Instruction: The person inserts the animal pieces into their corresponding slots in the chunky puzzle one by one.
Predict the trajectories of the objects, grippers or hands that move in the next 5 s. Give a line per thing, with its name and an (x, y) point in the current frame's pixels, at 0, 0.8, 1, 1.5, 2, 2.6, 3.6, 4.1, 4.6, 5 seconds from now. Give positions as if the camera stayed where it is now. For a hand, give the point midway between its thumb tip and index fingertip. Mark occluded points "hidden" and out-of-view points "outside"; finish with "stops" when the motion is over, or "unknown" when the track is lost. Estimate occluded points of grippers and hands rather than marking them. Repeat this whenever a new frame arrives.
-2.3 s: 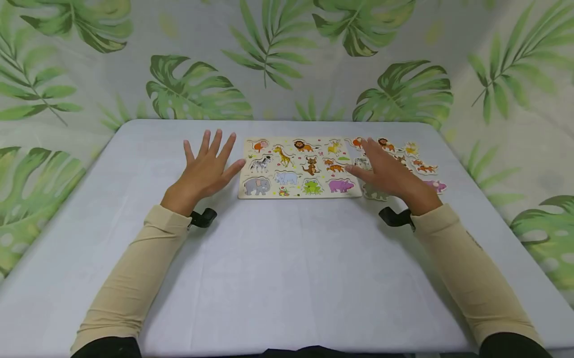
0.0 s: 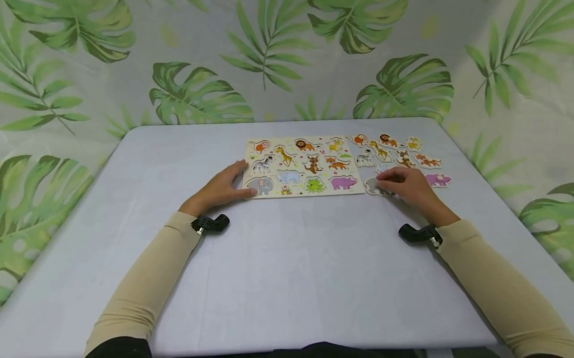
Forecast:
gray elephant puzzle piece: (378, 187) (377, 187) (378, 187) (377, 186) (375, 184) (364, 180) (324, 175) (307, 174) (292, 172) (284, 171)
right hand: (380, 180) (379, 182) (379, 182) (379, 181) (378, 180) (367, 176) (325, 171) (310, 171) (296, 169) (286, 166)

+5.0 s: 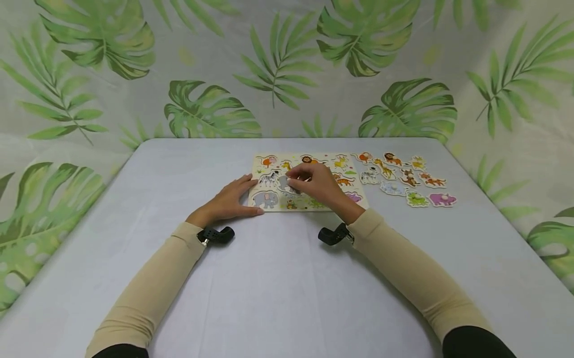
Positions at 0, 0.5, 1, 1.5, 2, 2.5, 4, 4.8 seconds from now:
gray elephant puzzle piece: (289, 184) (279, 182) (267, 182) (264, 187) (261, 193) (261, 198) stops
right hand: (292, 179) (283, 178) (271, 178) (267, 184) (264, 189) (265, 191) stops

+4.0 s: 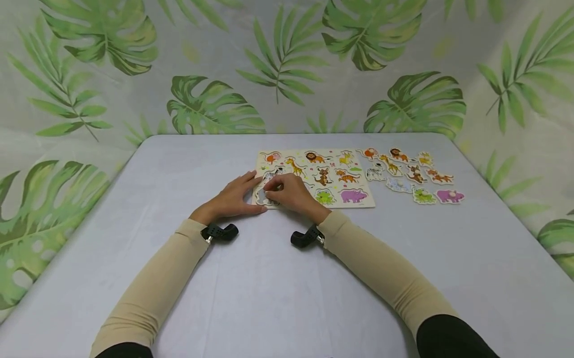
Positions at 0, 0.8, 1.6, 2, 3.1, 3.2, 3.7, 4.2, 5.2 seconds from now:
right hand: (270, 192) (269, 191) (268, 190) (269, 191) (268, 192) (268, 191) (268, 192) (275, 183) (299, 166)

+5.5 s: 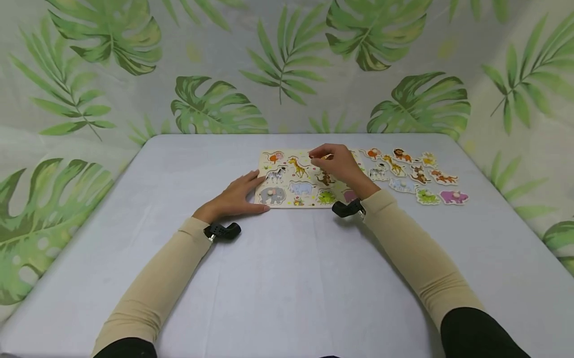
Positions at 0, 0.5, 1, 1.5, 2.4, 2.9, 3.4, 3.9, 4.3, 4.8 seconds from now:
right hand: (314, 159) (339, 152) (355, 152) (366, 157) (377, 166) stops

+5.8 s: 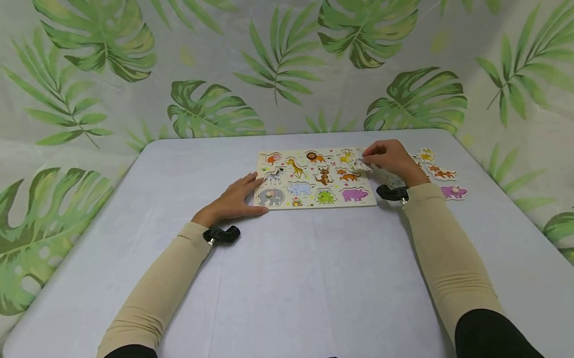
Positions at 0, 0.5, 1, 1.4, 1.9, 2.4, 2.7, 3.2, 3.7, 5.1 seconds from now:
zebra puzzle piece: (362, 163) (356, 161) (348, 161) (343, 160) (334, 160) (319, 158) (308, 159) (297, 160) (283, 160) (269, 167)
right hand: (365, 158) (360, 157) (352, 157) (348, 156) (339, 156) (324, 153) (314, 154) (303, 154) (290, 155) (274, 161)

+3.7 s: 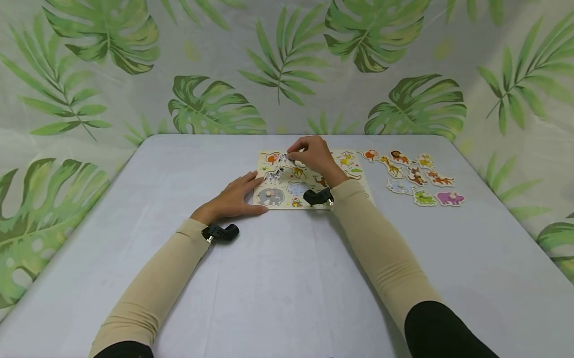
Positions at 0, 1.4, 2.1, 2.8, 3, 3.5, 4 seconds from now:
zebra puzzle piece: (285, 160) (270, 166) (272, 173) stops
right hand: (292, 155) (276, 161) (277, 166) stops

